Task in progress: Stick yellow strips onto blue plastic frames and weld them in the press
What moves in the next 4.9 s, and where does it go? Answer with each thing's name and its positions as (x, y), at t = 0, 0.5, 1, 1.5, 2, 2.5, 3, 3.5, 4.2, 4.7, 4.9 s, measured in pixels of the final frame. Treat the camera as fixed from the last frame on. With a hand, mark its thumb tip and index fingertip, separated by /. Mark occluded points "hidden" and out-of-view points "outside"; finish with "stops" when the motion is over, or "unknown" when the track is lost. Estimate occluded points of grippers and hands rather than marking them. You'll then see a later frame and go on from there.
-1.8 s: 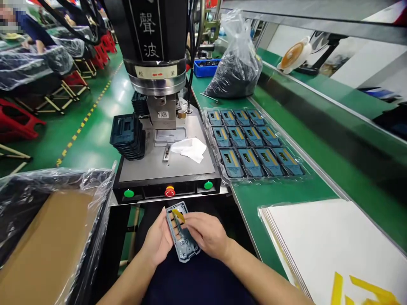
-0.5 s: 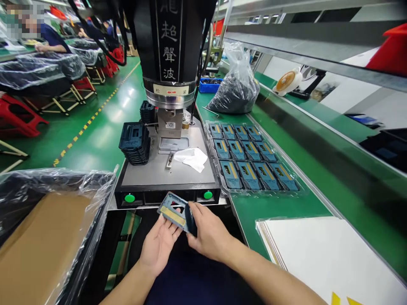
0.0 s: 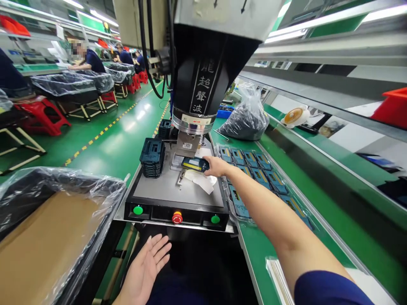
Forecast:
blue plastic frame: (195, 164) (186, 160) (185, 162) (188, 161) (188, 161) (188, 161) (188, 161) (188, 161) (184, 160) (182, 181) (183, 228)
yellow strip: (192, 167) (183, 162) (183, 163) (185, 163) (185, 163) hidden hidden hidden (181, 162) (182, 197) (183, 222)
left hand: (152, 239)/(161, 233) (143, 239)/(151, 234) (150, 238)/(154, 235) (157, 232)/(150, 214) (159, 235)/(156, 224) (161, 259)/(160, 237) (161, 260)/(160, 236) (161, 261)/(160, 235) (161, 262)/(161, 235) (156, 249)/(154, 238) (154, 235)/(157, 229)
right hand: (205, 174)/(201, 161) (195, 165)/(190, 158) (194, 164)/(194, 161) (203, 215)/(204, 219) (201, 235)/(204, 238) (199, 248)/(202, 248) (193, 235)/(197, 237) (192, 171)/(194, 172) (185, 164)/(187, 165) (188, 187)/(187, 189) (188, 217)/(192, 227)

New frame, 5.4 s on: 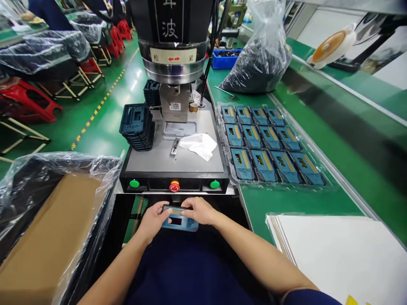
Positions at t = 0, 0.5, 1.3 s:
yellow strip: (177, 213) (177, 212) (169, 209)
left hand: (172, 208)/(170, 203) (174, 208)/(164, 196) (162, 203)/(162, 200)
right hand: (182, 214)/(182, 212) (181, 209)/(178, 210) (180, 231)/(175, 203)

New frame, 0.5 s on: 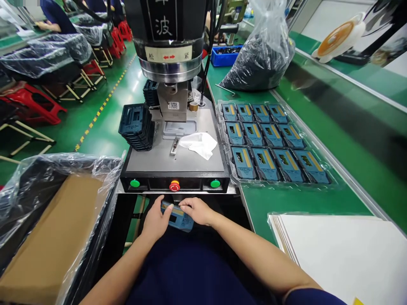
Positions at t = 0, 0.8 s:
yellow strip: (177, 211) (169, 208)
left hand: (174, 207)/(165, 196) (162, 202)/(162, 200)
right hand: (181, 208)/(178, 209) (180, 231)/(175, 203)

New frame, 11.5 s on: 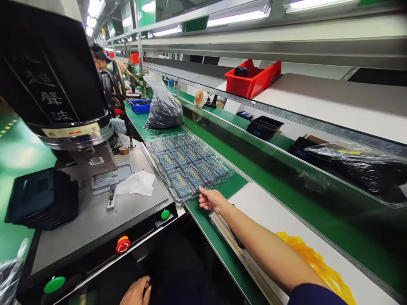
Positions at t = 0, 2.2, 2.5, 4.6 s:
right hand: (199, 186)/(201, 196) (175, 181)/(181, 173) (174, 182)/(181, 173) (176, 169)/(178, 171)

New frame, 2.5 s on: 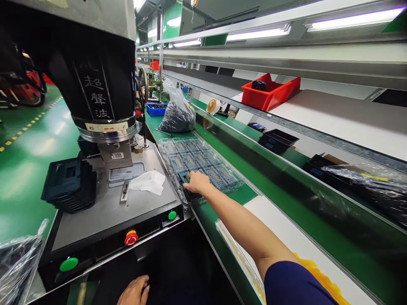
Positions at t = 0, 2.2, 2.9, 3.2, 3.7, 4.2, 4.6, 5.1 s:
blue plastic frame: (186, 179) (189, 172) (152, 272) (150, 284) (148, 283) (150, 283) (152, 282) (149, 285)
left hand: (146, 286)/(149, 278) (147, 279)/(150, 274) (160, 270)/(145, 234) (143, 253)/(146, 244) (135, 248)/(143, 243) (158, 285)/(146, 243) outside/(144, 243) (153, 282)/(144, 243)
right hand: (184, 184)/(191, 176) (187, 172)/(189, 174) (149, 257)/(157, 273) (147, 272)/(152, 285) (144, 270)/(150, 282) (148, 269)/(155, 280) (149, 268)/(155, 280) (147, 270)/(153, 284)

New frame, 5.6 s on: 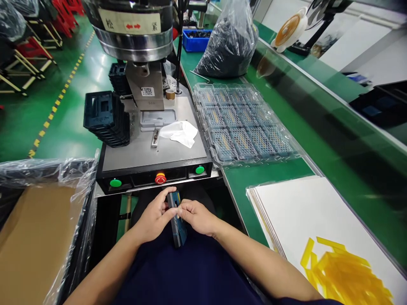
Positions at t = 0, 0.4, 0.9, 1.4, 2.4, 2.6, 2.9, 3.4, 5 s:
blue plastic frame: (177, 219) (177, 221) (177, 223) (176, 224) (171, 211) (172, 210) (179, 207) (220, 161) (227, 141)
yellow strip: hidden hidden hidden hidden (169, 203) (170, 202) (191, 181) (221, 152) (232, 138)
left hand: (176, 208)/(176, 189) (164, 194)/(171, 189) (174, 202)/(173, 193) (164, 198)/(167, 204) (149, 205)/(155, 205) (155, 207)/(153, 195) (164, 211)/(164, 198) (168, 206)/(166, 194) unknown
right hand: (175, 210)/(178, 220) (174, 212)/(179, 221) (175, 213)/(181, 222) (174, 214)/(178, 222) (179, 216)/(175, 204) (185, 219)/(183, 197) (195, 211)/(192, 204) (239, 166)/(237, 157) (343, 252)/(348, 254)

